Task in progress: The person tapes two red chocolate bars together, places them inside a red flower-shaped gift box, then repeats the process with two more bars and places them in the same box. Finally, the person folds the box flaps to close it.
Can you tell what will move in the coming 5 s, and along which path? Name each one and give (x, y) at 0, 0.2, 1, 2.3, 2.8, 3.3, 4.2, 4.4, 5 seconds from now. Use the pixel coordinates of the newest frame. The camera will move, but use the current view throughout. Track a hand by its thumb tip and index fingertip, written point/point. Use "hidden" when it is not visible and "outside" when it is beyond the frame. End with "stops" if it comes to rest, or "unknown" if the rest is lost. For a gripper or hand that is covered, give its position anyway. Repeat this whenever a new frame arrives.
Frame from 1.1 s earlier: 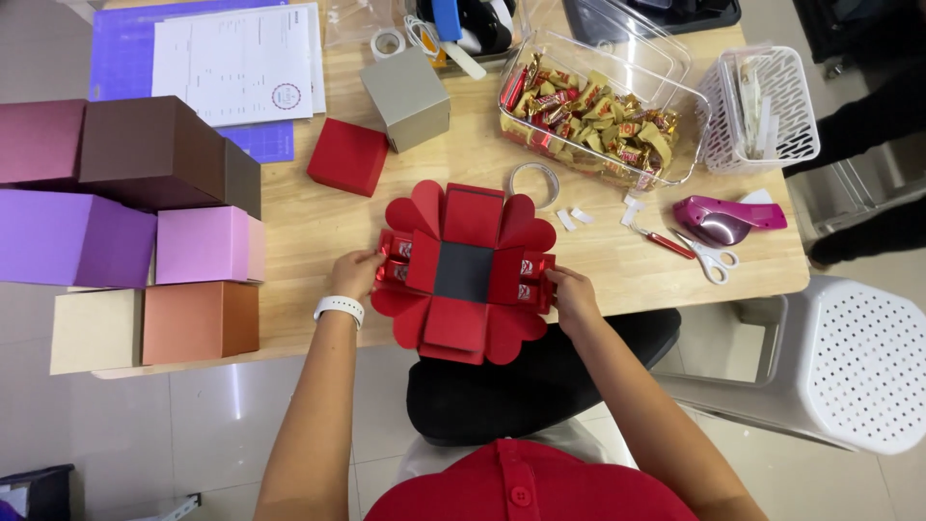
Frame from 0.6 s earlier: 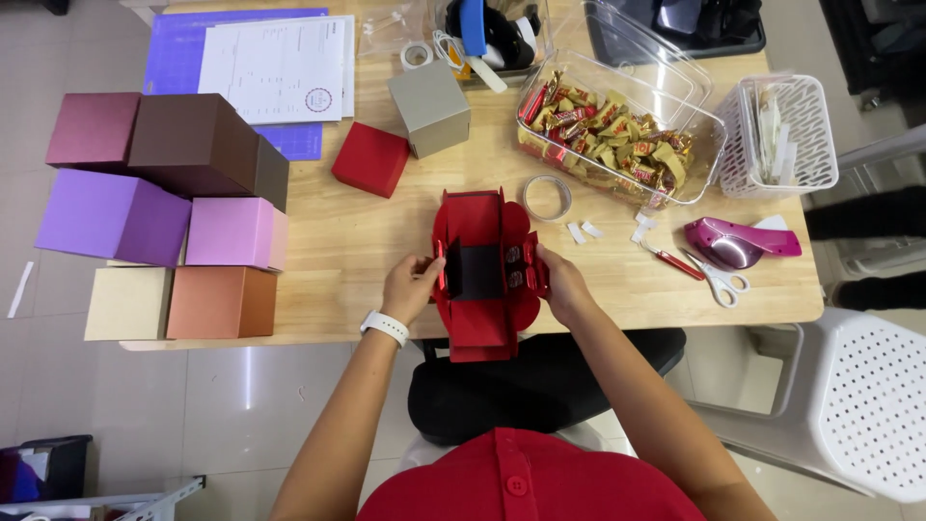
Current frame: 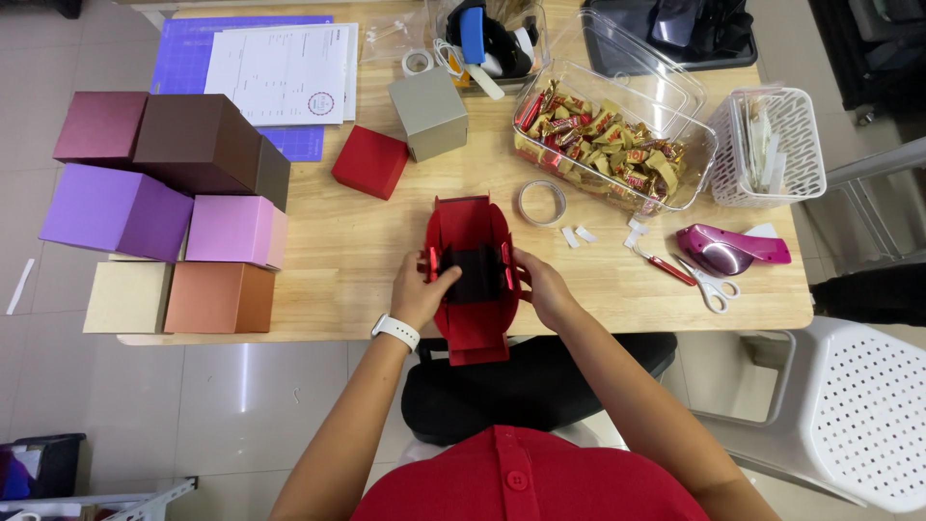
left hand: (461, 267)/(428, 255) (465, 283)/(421, 248) (431, 282)/(413, 251) (419, 308)/(420, 258) (455, 320)/(431, 240) (444, 308)/(424, 224) (455, 307)/(449, 244) (454, 307)/(452, 250) (449, 298)/(436, 257)
right hand: (513, 248)/(503, 246) (477, 281)/(515, 235) (527, 272)/(531, 237) (537, 285)/(516, 232) (519, 301)/(508, 209) (519, 293)/(504, 211) (513, 287)/(479, 232) (511, 288)/(478, 245) (506, 284)/(507, 256)

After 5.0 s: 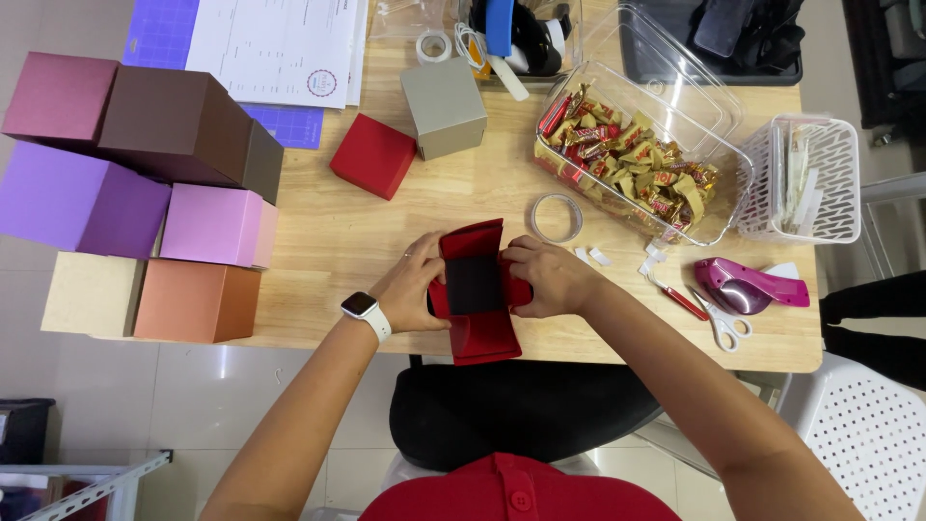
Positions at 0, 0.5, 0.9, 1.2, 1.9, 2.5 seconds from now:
left hand: (451, 325)/(440, 281) (459, 313)/(457, 244) (474, 300)/(465, 252) (495, 320)/(475, 244) (478, 315)/(447, 234) (483, 320)/(447, 239)
right hand: (513, 312)/(517, 281) (507, 309)/(507, 232) (499, 301)/(495, 235) (497, 294)/(487, 242) (485, 312)/(497, 224) (508, 322)/(504, 226)

